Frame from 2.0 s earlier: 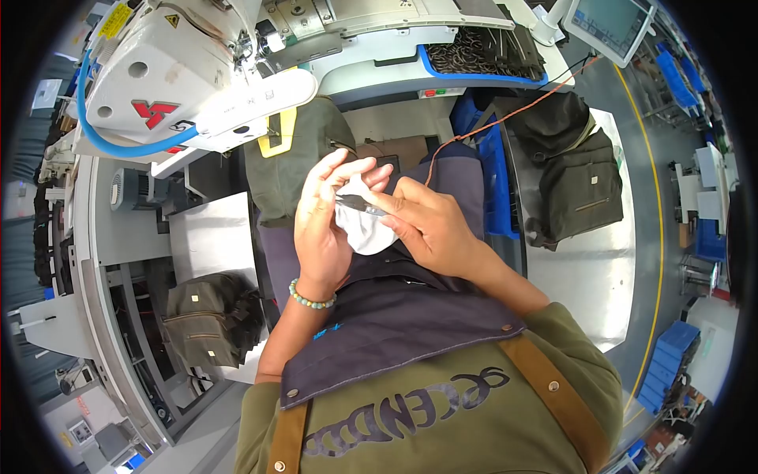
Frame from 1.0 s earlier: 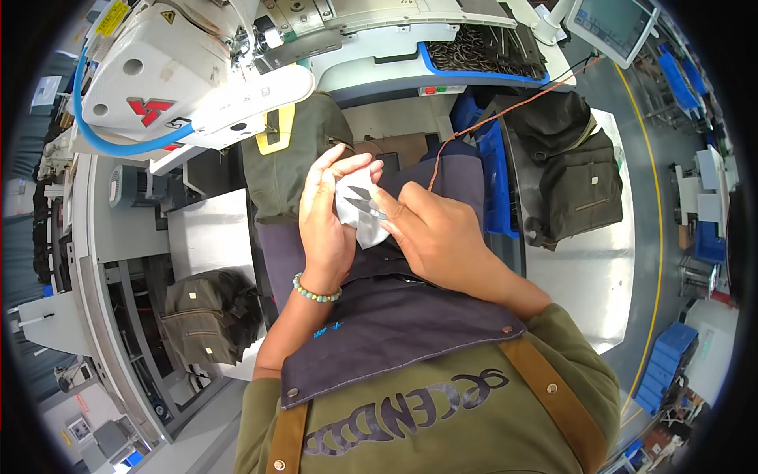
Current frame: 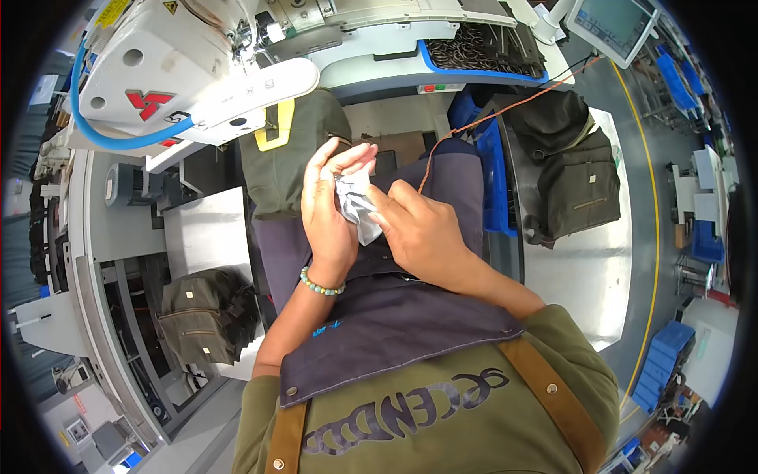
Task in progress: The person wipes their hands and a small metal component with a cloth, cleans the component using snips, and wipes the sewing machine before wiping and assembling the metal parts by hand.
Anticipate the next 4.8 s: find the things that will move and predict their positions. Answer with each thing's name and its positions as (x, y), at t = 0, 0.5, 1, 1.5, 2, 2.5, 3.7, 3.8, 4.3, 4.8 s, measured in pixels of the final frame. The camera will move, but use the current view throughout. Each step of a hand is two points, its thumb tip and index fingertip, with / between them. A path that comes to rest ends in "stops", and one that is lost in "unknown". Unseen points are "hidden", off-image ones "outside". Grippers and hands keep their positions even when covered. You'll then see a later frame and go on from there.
white cloth: (358, 209) (359, 204) (367, 209) (373, 216) (359, 205) (356, 216) (372, 220) (371, 222) (376, 219) (376, 212)
metal thread snips with orange cord: (365, 206) (372, 201) (386, 193) (402, 192) (386, 220) (387, 210) (376, 216) (377, 217) (376, 209) (388, 202)
small round metal bobbin case: hidden (327, 186) (334, 178) (344, 181) (340, 177) hidden hidden hidden (343, 195) (339, 192)
left hand: (326, 169)/(340, 140) (311, 169)/(324, 135) (321, 171)/(338, 143) (326, 173)/(349, 152) (322, 172)/(337, 152) (326, 190)/(343, 156) (343, 192)/(343, 155) (345, 193)/(342, 155) (350, 189)/(351, 155) (343, 187)/(350, 160)
right hand: (378, 219)/(372, 188) (389, 216)/(379, 190) (403, 203)/(387, 181) (419, 182)/(392, 190) (406, 225)/(384, 210) (404, 212)/(377, 206) (386, 218)/(371, 211) (387, 216)/(370, 212) (391, 207)/(370, 209) (404, 209)/(386, 200)

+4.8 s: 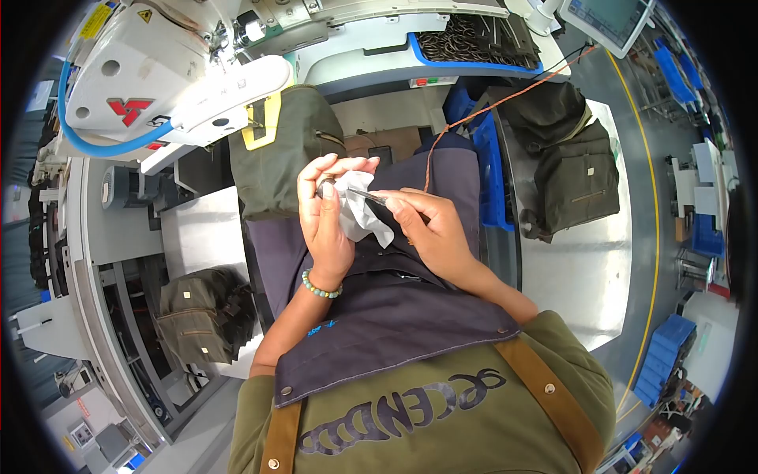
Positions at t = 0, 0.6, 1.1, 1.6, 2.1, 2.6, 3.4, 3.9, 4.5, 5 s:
white cloth: (361, 209) (360, 206) (363, 213) (368, 214) (371, 219) (363, 214) (366, 217) (368, 219) (365, 213) (339, 216)
metal thread snips with orange cord: (374, 198) (375, 201) (387, 215) (376, 201) (377, 209) (373, 209) (373, 206) (373, 206) (369, 199) (399, 198)
left hand: (327, 184)/(334, 156) (328, 184)/(337, 155) (341, 186)/(357, 158) (327, 178)/(338, 152) (344, 185)/(357, 155) (329, 176)/(343, 149) (328, 171)/(345, 151) (342, 176)/(360, 153) (332, 175)/(351, 148) (278, 180)/(293, 153)
right hand: (390, 205)/(373, 196) (388, 211)/(375, 195) (381, 215)/(372, 200) (397, 211)/(386, 192) (384, 214)/(376, 194) (389, 220)/(380, 200) (392, 225)/(385, 197) (383, 221)/(378, 192) (381, 218)/(377, 192) (409, 201)/(386, 174)

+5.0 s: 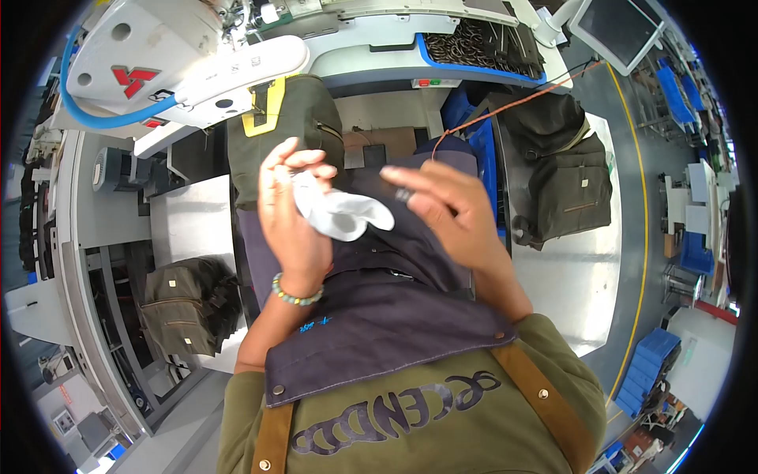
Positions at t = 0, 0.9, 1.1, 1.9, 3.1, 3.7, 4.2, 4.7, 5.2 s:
white cloth: (338, 210) (265, 253) (261, 252) (247, 249) (200, 257) (194, 257) (205, 262) (220, 253) (211, 260)
small round metal bobbin case: hidden hidden hidden (194, 251) (190, 266) (199, 265) (198, 266) (198, 267) (193, 269)
left hand: (277, 168)/(295, 141) (210, 218)/(224, 197) (212, 222)/(223, 197) (175, 250)/(183, 228) (171, 268)/(180, 242) (181, 266)/(189, 241) (182, 270)/(198, 236) (178, 272)/(188, 240) (175, 276)/(185, 243)
right hand: (412, 198)/(390, 170) (354, 67)/(371, 51) (347, 114)/(351, 111) (253, 244)/(251, 244) (204, 263)/(200, 237) (189, 249)/(189, 242) (205, 263)/(201, 256) (214, 235)/(207, 237) (207, 253)/(203, 246)

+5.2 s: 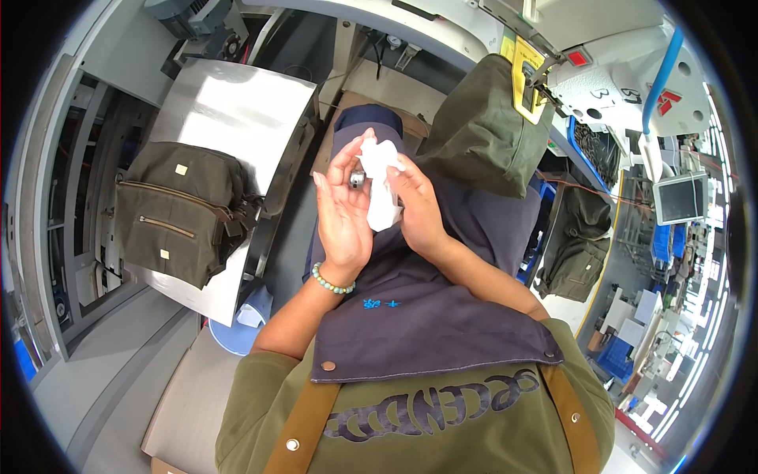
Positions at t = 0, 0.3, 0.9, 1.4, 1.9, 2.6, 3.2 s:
white cloth: (381, 182) (358, 184) (394, 185) (389, 166) (370, 184) (392, 168) (369, 176)
left hand: (312, 172)/(359, 138) (322, 167)/(362, 145) (322, 162)/(369, 145) (318, 165)/(360, 142) (341, 178)/(360, 144) (338, 165)/(359, 146) (356, 166)/(374, 144)
right hand: (387, 172)/(371, 158) (363, 194)/(357, 170) (389, 174)/(385, 175) (412, 164)/(391, 143) (370, 190)/(370, 177) (405, 153)/(388, 150) (377, 188)/(373, 172)

